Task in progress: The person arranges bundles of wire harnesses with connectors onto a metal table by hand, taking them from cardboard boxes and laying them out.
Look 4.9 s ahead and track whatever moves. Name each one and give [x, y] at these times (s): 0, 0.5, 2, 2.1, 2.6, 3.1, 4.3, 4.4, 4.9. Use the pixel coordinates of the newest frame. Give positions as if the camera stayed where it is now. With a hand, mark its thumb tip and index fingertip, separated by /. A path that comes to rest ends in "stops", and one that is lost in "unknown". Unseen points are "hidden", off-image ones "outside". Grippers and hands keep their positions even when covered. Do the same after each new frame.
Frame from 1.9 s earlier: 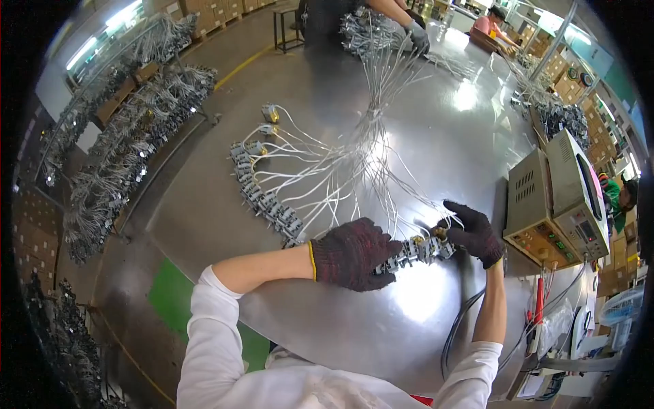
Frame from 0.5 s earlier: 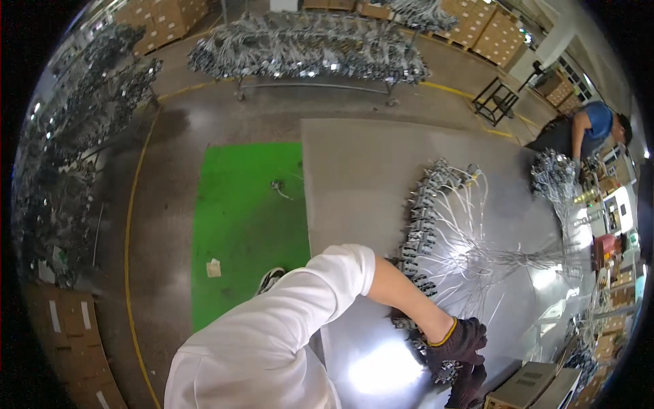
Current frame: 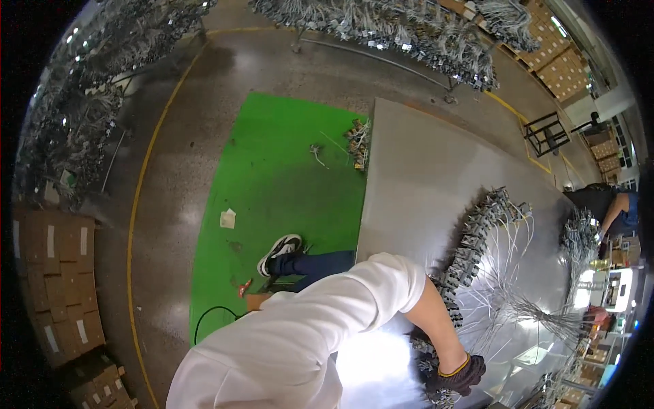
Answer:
bundle of white wires with grey connectors: [488, 291] [477, 296] [480, 312] stops
test probe with dark cable: hidden hidden outside outside outside outside outside outside [445, 404]
left hand: [434, 391]/[462, 389] [428, 388]/[458, 388] [425, 382]/[459, 385] [425, 382]/[459, 385] [425, 384]/[457, 383] [426, 382]/[459, 384] [426, 386]/[462, 384] [426, 383]/[461, 383] [431, 383]/[471, 378]
right hand: outside outside outside outside outside outside outside outside/[431, 408] [433, 403]/[444, 401]

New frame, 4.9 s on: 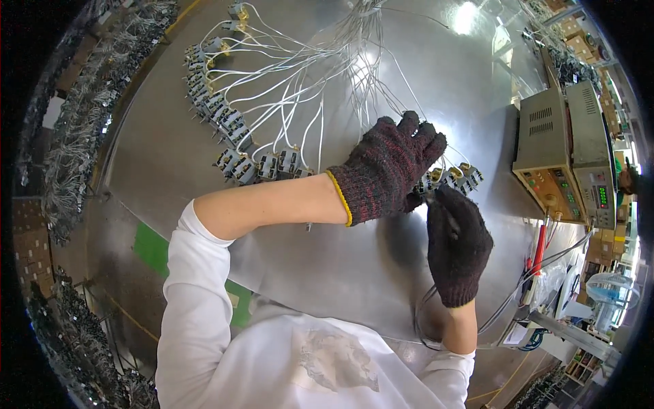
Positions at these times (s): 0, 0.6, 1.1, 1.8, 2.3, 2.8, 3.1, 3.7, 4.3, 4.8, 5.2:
bundle of white wires with grey connectors: [325, 102] [322, 102] [325, 102] [323, 91] [327, 92] [326, 90] [329, 92] [328, 94] [326, 95] [331, 91] [344, 87]
test probe with dark cable: [436, 207] [428, 192] [421, 195] [441, 194] [468, 183] [453, 174] [455, 172] [448, 176] [436, 188] [411, 190] [413, 188]
left hand: [414, 193]/[436, 136] [415, 189]/[433, 132] [410, 178]/[432, 133] [340, 203]/[414, 142] [413, 203]/[426, 126] [417, 200]/[430, 124] [415, 199]/[429, 122] [418, 202]/[428, 123] [417, 200]/[425, 125] [401, 185]/[422, 115] [391, 185]/[421, 113]
right hand: [438, 210]/[444, 194] [434, 203]/[433, 186] [418, 211]/[417, 191] [442, 202]/[444, 186] [467, 186]/[472, 172] [453, 179]/[455, 164] [453, 181]/[453, 165] [450, 185]/[447, 168] [443, 197]/[440, 180] [422, 212]/[418, 192] [414, 215]/[409, 194]

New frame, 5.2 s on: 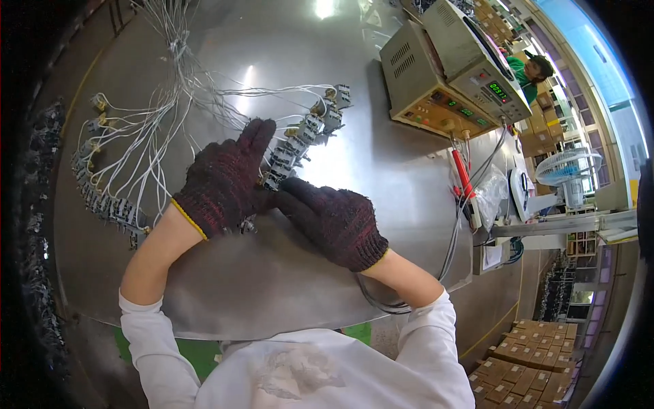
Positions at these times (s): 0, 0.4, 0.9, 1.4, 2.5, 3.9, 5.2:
bundle of white wires with grey connectors: [189, 138] [185, 129] [183, 127] [167, 129] [215, 167] [221, 146] [216, 147]
test probe with dark cable: [284, 192] [277, 188] [272, 183] [260, 185] [341, 157] [344, 145] [327, 152]
left hand: [269, 198]/[265, 121] [257, 201]/[257, 137] [107, 107]/[102, 92] [79, 143]/[83, 130] [144, 223]/[139, 225] [278, 207]/[267, 164] [278, 210]/[267, 166]
right hand: [298, 215]/[282, 199] [291, 210]/[276, 192] [289, 204]/[268, 184] [282, 204]/[263, 186] [347, 167]/[340, 153] [348, 152]/[340, 139] [334, 158]/[324, 146]

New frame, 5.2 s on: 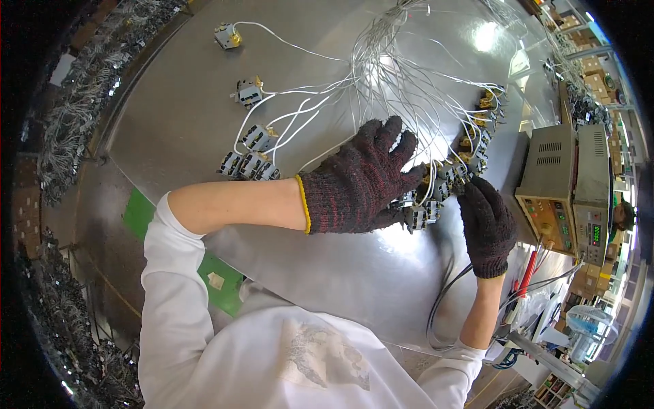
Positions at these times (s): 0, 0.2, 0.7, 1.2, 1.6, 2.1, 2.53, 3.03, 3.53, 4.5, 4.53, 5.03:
bundle of white wires with grey connectors: [388, 118] [389, 117] [387, 117] [388, 115] [388, 115] [388, 116] [386, 117] [389, 119] [395, 124] [407, 142] stops
test probe with dark cable: [467, 191] [476, 195] [462, 192] [454, 204] [452, 216] [456, 216] [444, 218] [435, 230] [437, 230] [467, 214] [467, 212] [469, 203]
left hand: [402, 213]/[419, 168] [402, 212]/[419, 167] [403, 210]/[419, 167] [404, 211]/[421, 167] [404, 212]/[418, 170] [403, 213]/[420, 173] [402, 212]/[421, 175] [408, 207]/[426, 167] [366, 223]/[423, 171] [386, 243]/[411, 170] [385, 239]/[405, 165] [391, 247]/[412, 177]
right hand: [467, 199]/[469, 185] [466, 202]/[473, 185] [458, 204]/[462, 188] [452, 217]/[455, 201] [448, 229]/[452, 216] [451, 229]/[455, 217] [444, 232]/[444, 213] [434, 244]/[438, 229] [437, 246]/[439, 226] [468, 223]/[473, 212] [468, 221]/[473, 209] [469, 213]/[470, 200]

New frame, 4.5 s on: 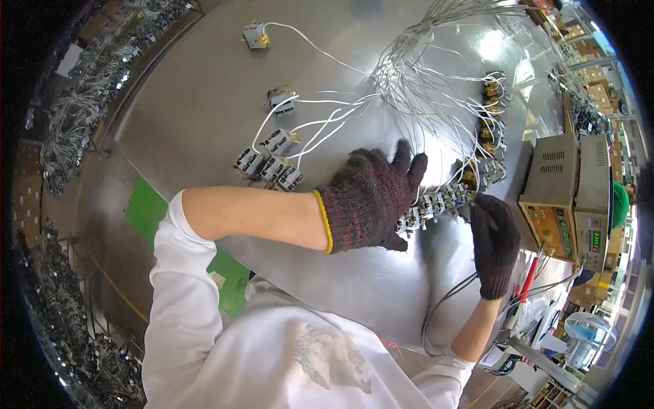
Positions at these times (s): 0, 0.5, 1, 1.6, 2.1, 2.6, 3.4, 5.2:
test probe with dark cable: [476, 207] [477, 197] [475, 199] [468, 199] [466, 208] [460, 207] [448, 223] [434, 233]
left hand: [392, 233]/[415, 154] [399, 241]/[422, 168] [404, 240]/[432, 189] [409, 237]/[440, 186] [411, 235]/[438, 190] [412, 235]/[438, 189] [414, 239]/[436, 193] [405, 235]/[445, 187]
right hand: [478, 215]/[482, 204] [477, 208]/[479, 195] [478, 206]/[480, 193] [472, 208]/[474, 194] [467, 219]/[468, 206] [461, 221]/[463, 207] [452, 238]/[454, 222] [439, 245]/[438, 230]

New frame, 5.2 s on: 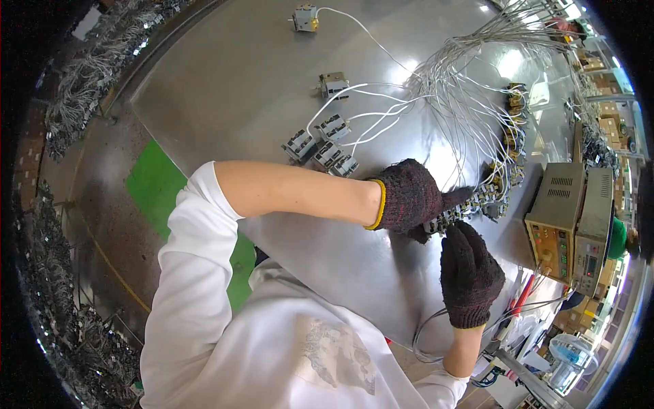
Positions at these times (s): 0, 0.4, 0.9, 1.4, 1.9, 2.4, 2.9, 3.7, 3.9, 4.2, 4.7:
bundle of white wires with grey connectors: [450, 136] [451, 137] [451, 132] [466, 131] [437, 120] [461, 132] [462, 152] [457, 159] stops
test probe with dark cable: [450, 232] [451, 237] [435, 233] [425, 230] [414, 223] [415, 220] [436, 245] [445, 254] [445, 255] [435, 262] [431, 264]
left hand: [416, 231]/[463, 187] [418, 229]/[464, 187] [417, 225]/[464, 186] [408, 127]/[441, 105] [288, 47]/[297, 20] [287, 191]/[355, 108] [358, 239]/[415, 186] [389, 247]/[426, 209] stops
right hand: [452, 245]/[455, 229] [449, 248]/[451, 235] [438, 252]/[439, 235] [427, 250]/[429, 233] [414, 248]/[416, 231] [416, 245]/[418, 228] [434, 263]/[437, 249] [445, 266]/[449, 253] [446, 266]/[450, 253] [434, 273]/[442, 263] [427, 273]/[434, 262]

